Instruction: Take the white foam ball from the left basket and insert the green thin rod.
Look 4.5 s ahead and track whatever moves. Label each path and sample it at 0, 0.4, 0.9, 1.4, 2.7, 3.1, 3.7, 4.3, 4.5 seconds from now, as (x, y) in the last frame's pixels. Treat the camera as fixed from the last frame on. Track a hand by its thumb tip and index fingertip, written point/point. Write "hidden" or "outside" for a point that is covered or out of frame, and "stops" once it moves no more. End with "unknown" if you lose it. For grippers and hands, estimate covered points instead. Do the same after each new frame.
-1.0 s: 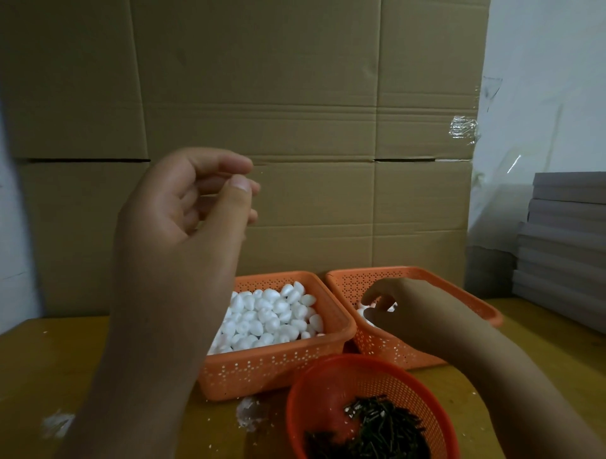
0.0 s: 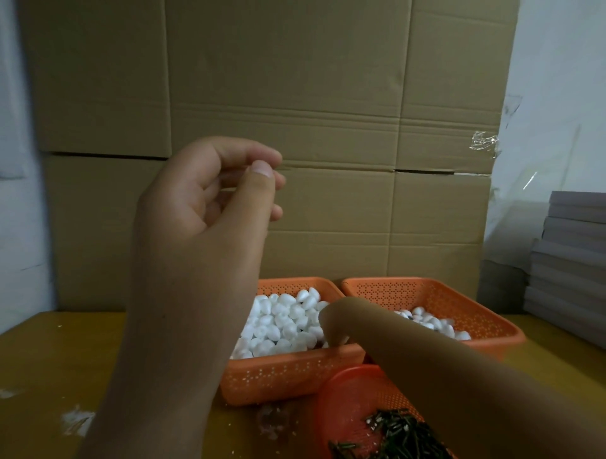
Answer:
white egg-shaped foam ball: hidden hidden hidden (303, 303) (409, 243) (421, 241) (402, 250) (398, 239) (396, 238)
left hand: (263, 164)/(289, 154) (256, 164)/(281, 154) (257, 168)/(286, 162) (285, 190)/(312, 188) (423, 267)/(429, 227) (443, 261)/(440, 223) (426, 269)/(432, 234) (419, 260)/(419, 207) (419, 259)/(415, 222)
right hand: (329, 341)/(328, 328) (399, 295)/(406, 295) (317, 343)/(322, 337) (305, 306)/(303, 308) (422, 238)/(377, 245) unknown

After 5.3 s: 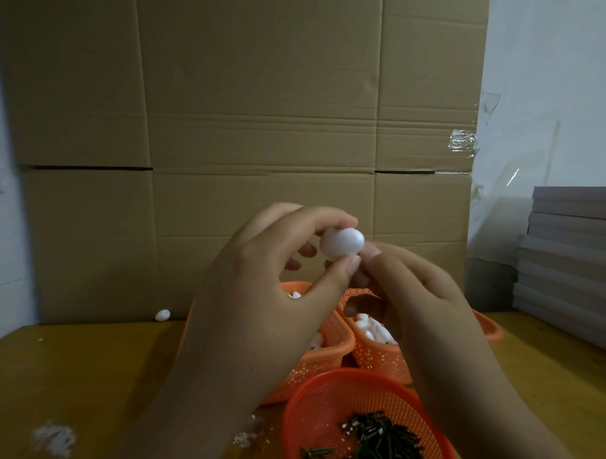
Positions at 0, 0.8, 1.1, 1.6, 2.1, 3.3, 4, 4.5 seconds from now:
white egg-shaped foam ball: (342, 242) (324, 226) hidden hidden hidden (304, 230) (313, 235) (335, 247)
thin green rod: hidden hidden hidden hidden hidden (335, 273) (399, 242) (367, 248)
left hand: (356, 259)/(364, 221) (339, 246)/(346, 206) unknown
right hand: (348, 248)/(329, 252) (307, 349)/(298, 378) unknown

